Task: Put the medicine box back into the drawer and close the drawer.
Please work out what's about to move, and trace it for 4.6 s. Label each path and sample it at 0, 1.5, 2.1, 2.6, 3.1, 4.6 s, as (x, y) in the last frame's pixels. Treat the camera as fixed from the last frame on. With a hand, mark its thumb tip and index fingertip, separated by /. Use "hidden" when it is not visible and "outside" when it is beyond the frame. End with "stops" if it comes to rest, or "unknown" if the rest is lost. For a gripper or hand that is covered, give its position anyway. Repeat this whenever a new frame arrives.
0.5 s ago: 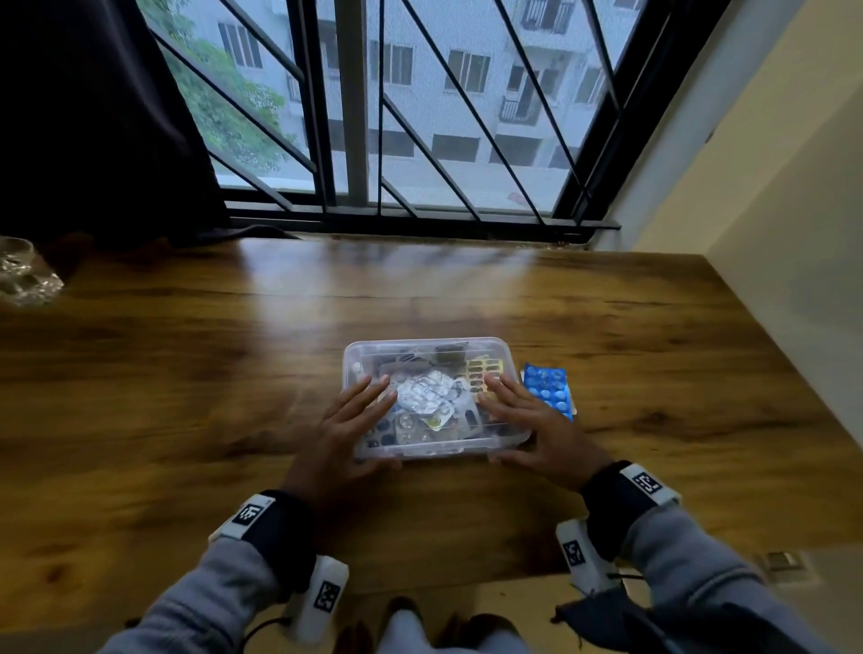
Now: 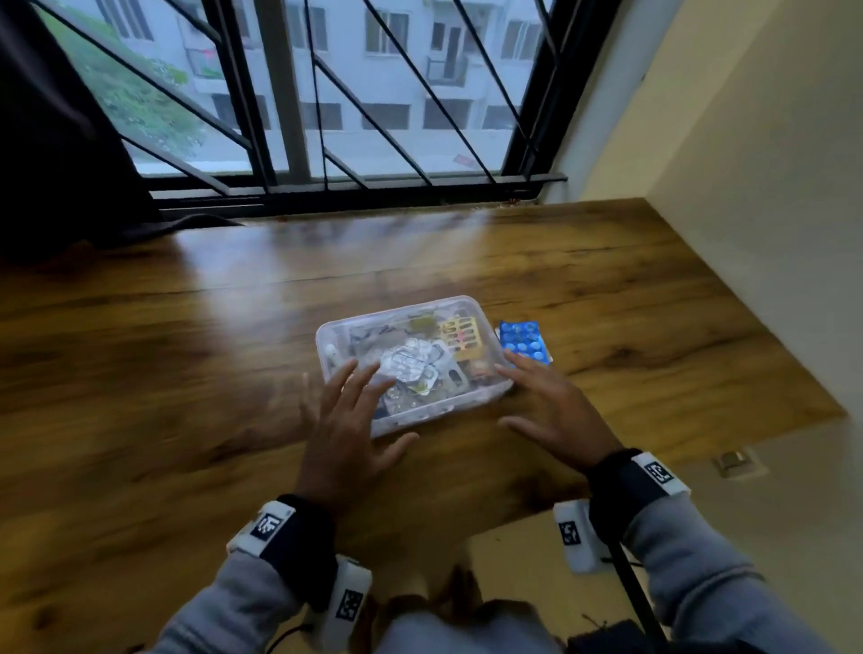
clear plastic medicine box: (413, 364) (413, 364) (413, 364) (413, 367) (598, 452) (711, 573)
wooden drawer: hidden (651, 535) (721, 630) (721, 630) (721, 630) (710, 603)
left hand: (415, 437)/(396, 383) (607, 605)/(604, 589) (559, 525)/(565, 524) (344, 390)/(322, 387) (537, 511)/(503, 491) outside
right hand: (501, 422)/(499, 363) (720, 608)/(689, 599) (682, 445)/(686, 428) (491, 354)/(488, 361) (689, 441)/(678, 423) outside

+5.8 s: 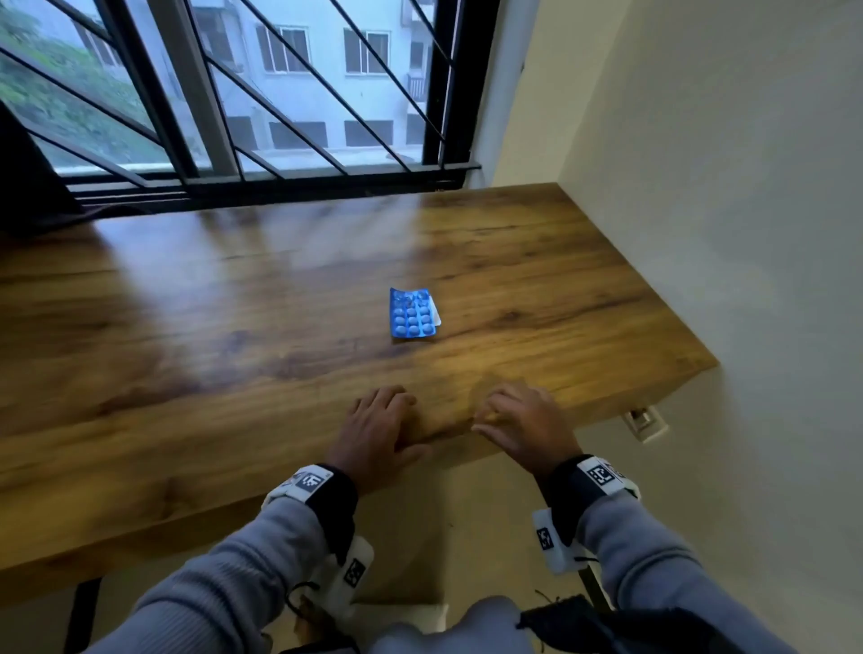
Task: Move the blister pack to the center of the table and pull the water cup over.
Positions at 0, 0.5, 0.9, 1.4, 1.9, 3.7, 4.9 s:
blue blister pack: (411, 313) (393, 310) (277, 298) (261, 304) (296, 297) hidden (289, 279)
silver blister pack with yellow pills: (436, 313) (388, 307) (349, 302) (300, 295) (339, 289) hidden (333, 275)
clear glass water cup: hidden outside outside outside outside outside (161, 284)
left hand: (429, 447)/(414, 404) (306, 381)/(310, 354) (253, 335)/(261, 294) (265, 327)/(260, 294) (308, 317)/(302, 285) outside (145, 331)/(118, 289)
right hand: (477, 427)/(482, 420) (385, 339)/(392, 304) (271, 320)/(278, 289) (300, 318)/(299, 291) (337, 308)/(346, 287) outside (155, 313)/(167, 267)

